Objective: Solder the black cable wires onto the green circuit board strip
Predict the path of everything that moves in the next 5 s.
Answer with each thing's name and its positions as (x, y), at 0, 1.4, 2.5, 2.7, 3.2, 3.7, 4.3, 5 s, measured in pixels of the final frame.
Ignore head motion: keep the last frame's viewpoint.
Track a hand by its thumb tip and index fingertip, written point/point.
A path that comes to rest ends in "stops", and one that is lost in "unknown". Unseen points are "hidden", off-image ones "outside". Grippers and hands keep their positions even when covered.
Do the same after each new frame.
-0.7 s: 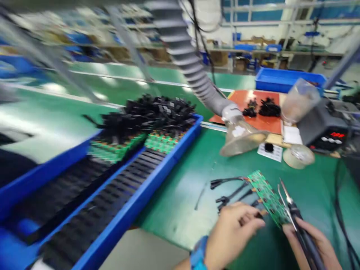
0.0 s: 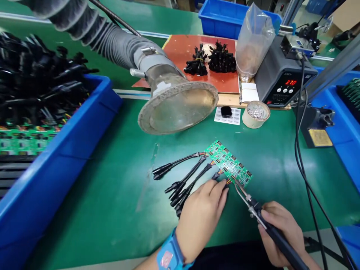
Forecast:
soldering iron: (271, 229) (272, 226) (274, 226) (275, 224) (266, 224) (266, 225) (266, 224) (271, 218)
left hand: (225, 190)/(227, 184) (226, 188)/(226, 181) (225, 188)/(225, 180) (224, 187)/(223, 179) (220, 183)/(223, 177) stops
right hand: (264, 226)/(261, 214) (262, 223)/(260, 209) (262, 221)/(259, 208) (262, 217)/(260, 205) (251, 215)/(247, 202) (253, 216)/(248, 203) (252, 216)/(248, 203) (258, 212)/(258, 201)

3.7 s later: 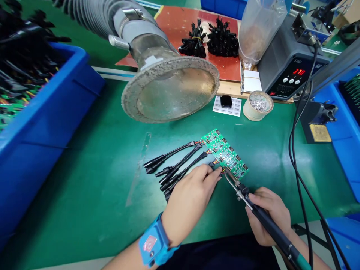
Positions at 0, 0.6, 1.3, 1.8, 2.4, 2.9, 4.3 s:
soldering iron: (265, 220) (266, 219) (271, 213) (258, 200) (269, 227) (269, 225) (274, 207)
left hand: (218, 179)/(220, 171) (217, 178)/(220, 171) (219, 178)/(220, 170) (221, 177)/(222, 170) (223, 175)/(221, 171) stops
right hand: (251, 210)/(249, 198) (251, 210)/(248, 199) (257, 207)/(259, 196) (247, 193)/(245, 180) (258, 219)/(258, 210) (257, 216)/(257, 204) (259, 198)/(259, 191)

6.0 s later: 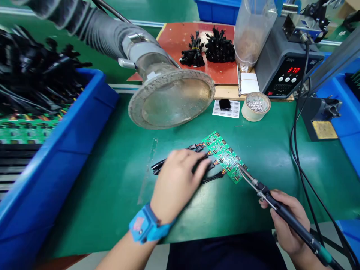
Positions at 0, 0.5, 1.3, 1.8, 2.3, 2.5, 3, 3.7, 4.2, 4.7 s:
soldering iron: (284, 214) (275, 205) (261, 193) (262, 194) (266, 201) (279, 203) (283, 236) (282, 232) (281, 232) (279, 232)
black cable with connectors: (172, 158) (207, 192) (226, 209) (229, 210) (226, 196) (221, 185) (223, 192) stops
left hand: (210, 162)/(207, 155) (214, 189)/(221, 190) (239, 192)/(238, 192) (239, 193)/(240, 189) (235, 194)/(236, 193) (229, 186)/(227, 179) (228, 190)/(228, 182) stops
right hand: (272, 206)/(271, 196) (260, 193)/(260, 183) (238, 188)/(242, 172) (238, 190)/(245, 171) (245, 188)/(247, 177) (260, 194)/(266, 185) (270, 226)/(268, 216) (269, 224)/(265, 212) (268, 223)/(264, 210) (267, 224)/(263, 211)

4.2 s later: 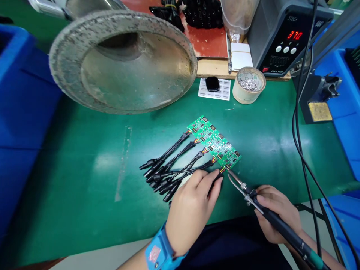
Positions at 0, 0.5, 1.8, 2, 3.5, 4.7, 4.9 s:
black cable with connectors: (214, 182) (214, 181) (219, 176) stops

